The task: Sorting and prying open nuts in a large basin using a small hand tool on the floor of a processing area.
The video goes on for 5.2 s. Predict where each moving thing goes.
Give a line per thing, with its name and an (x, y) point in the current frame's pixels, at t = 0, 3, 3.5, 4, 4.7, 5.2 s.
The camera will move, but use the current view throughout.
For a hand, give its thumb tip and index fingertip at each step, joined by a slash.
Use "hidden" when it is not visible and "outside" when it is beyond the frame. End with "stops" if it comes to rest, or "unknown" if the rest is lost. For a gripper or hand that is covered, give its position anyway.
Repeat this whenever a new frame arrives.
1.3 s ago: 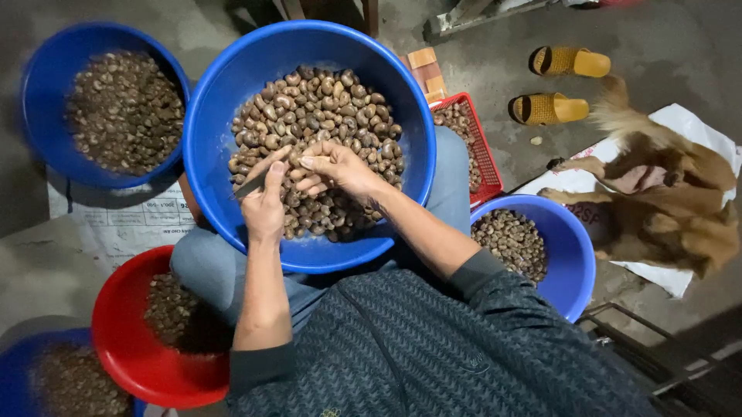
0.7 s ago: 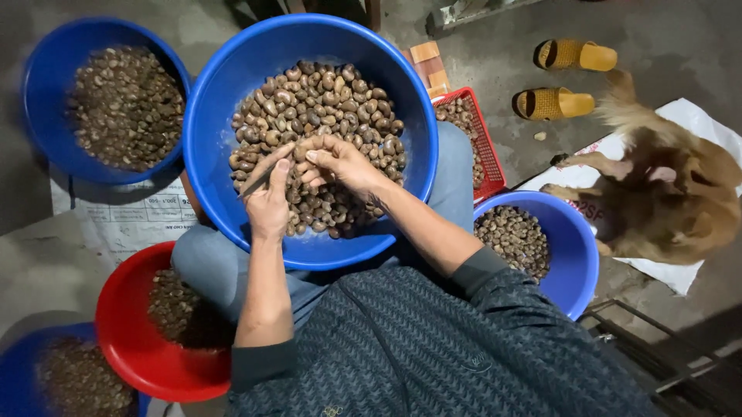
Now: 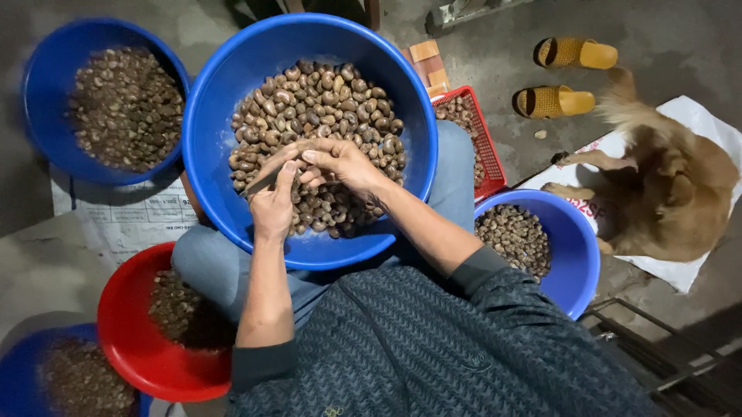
left hand: (292, 161)/(296, 151) (281, 166)/(286, 157) (284, 166)/(289, 158) (285, 167)/(289, 158) (271, 159)/(274, 148) (270, 157)/(273, 144)

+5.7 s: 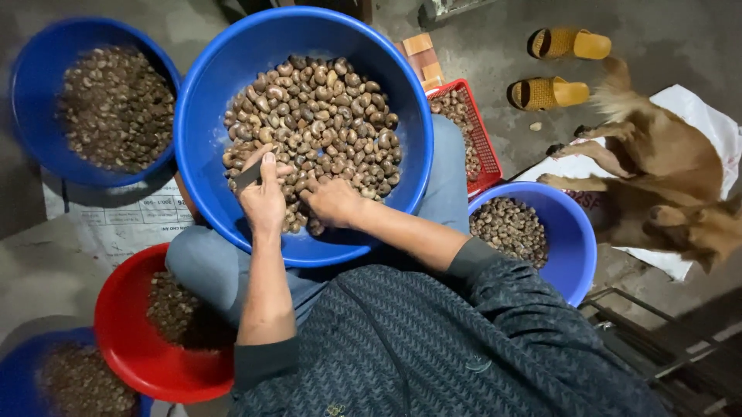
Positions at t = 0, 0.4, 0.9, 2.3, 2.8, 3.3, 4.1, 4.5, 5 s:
brown cashew nut: hidden hidden (300, 155) (297, 154) (297, 154) (297, 157) (298, 149) (294, 155) (334, 132)
left hand: (266, 158)/(270, 147) (267, 157)/(270, 147) (276, 158)/(281, 147) (280, 160)/(284, 150) (280, 158)/(284, 147) (287, 160)/(292, 150) (280, 167)/(285, 153) (279, 167)/(282, 153) (274, 166)/(274, 153)
right hand: (317, 209)/(310, 201) (324, 212)/(312, 203) (305, 156)/(305, 146) (296, 163)/(300, 143) (295, 166)/(300, 154) (298, 166)/(299, 152) (302, 159)/(291, 141) (295, 166)/(291, 145) (338, 141)/(336, 120)

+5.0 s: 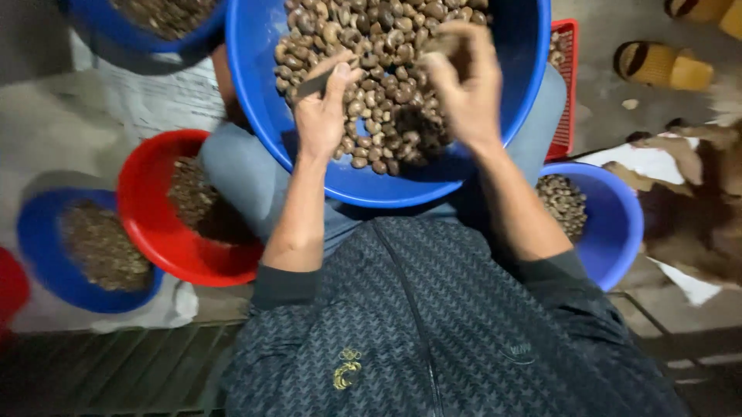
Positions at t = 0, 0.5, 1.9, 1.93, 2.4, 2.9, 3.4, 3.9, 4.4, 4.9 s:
brown cashew nut: hidden hidden hidden hidden (366, 65) (362, 66) (362, 62) (361, 68) (367, 64) (393, 57)
right hand: (433, 62)/(443, 33) (561, 176)/(573, 174) (394, 107)/(383, 86) (397, 105)/(382, 84) (371, 77)/(378, 55) (357, 76)/(366, 54) (358, 69)/(368, 49) (362, 75)/(374, 56) (362, 78)/(361, 54) (389, 69)/(389, 52)

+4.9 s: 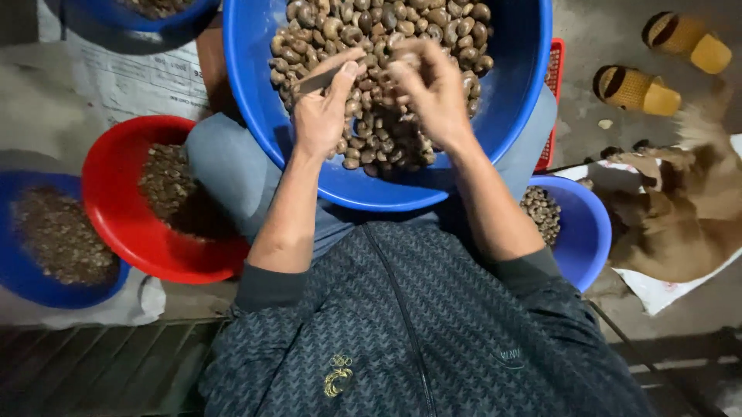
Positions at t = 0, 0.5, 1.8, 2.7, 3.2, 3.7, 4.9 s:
left hand: (352, 73)/(354, 53) (349, 72)/(352, 54) (356, 71)/(365, 57) (364, 79)/(372, 62) (367, 81)/(375, 65) (364, 75)/(374, 60) (356, 73)/(365, 58)
right hand: (397, 71)/(398, 54) (548, 175)/(554, 177) (382, 83)/(380, 71) (384, 78)/(383, 46) (378, 82)/(388, 58) (378, 78)/(385, 50) (370, 85)/(386, 49)

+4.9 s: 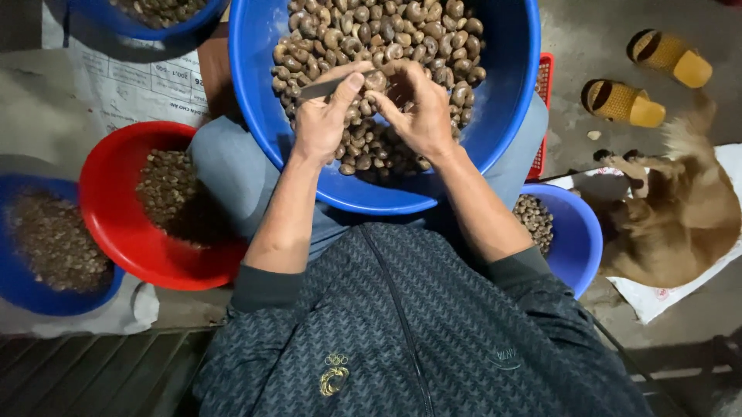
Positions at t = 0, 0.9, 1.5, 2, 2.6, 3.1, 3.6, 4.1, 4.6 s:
right hand: (373, 95)/(389, 61) (381, 94)/(385, 57) (455, 92)/(456, 58) (538, 203)/(536, 204) (529, 108)/(539, 85) (395, 84)/(408, 66) (383, 84)/(372, 62) stops

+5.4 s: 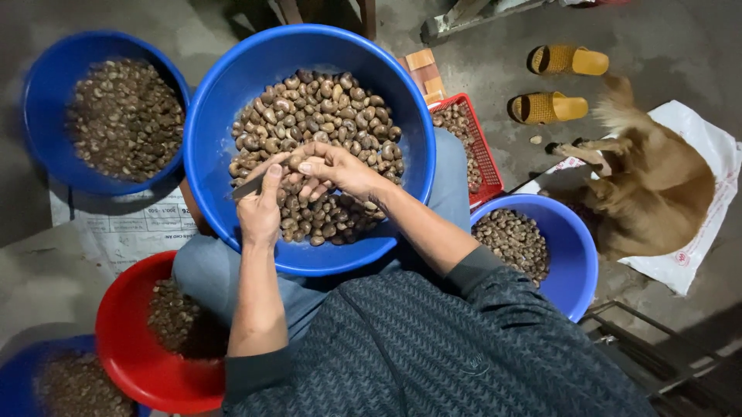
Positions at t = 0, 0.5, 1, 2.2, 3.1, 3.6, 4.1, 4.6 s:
brown cashew nut: (294, 163) (295, 166) (295, 160) (294, 161) (315, 149) hidden hidden hidden
right hand: (304, 167)/(294, 154) (304, 168)/(294, 157) (307, 159)/(293, 150) (306, 163)/(293, 149) (318, 161)/(314, 147) (506, 184)/(510, 182) (520, 182)/(533, 172) (321, 192)/(309, 186)

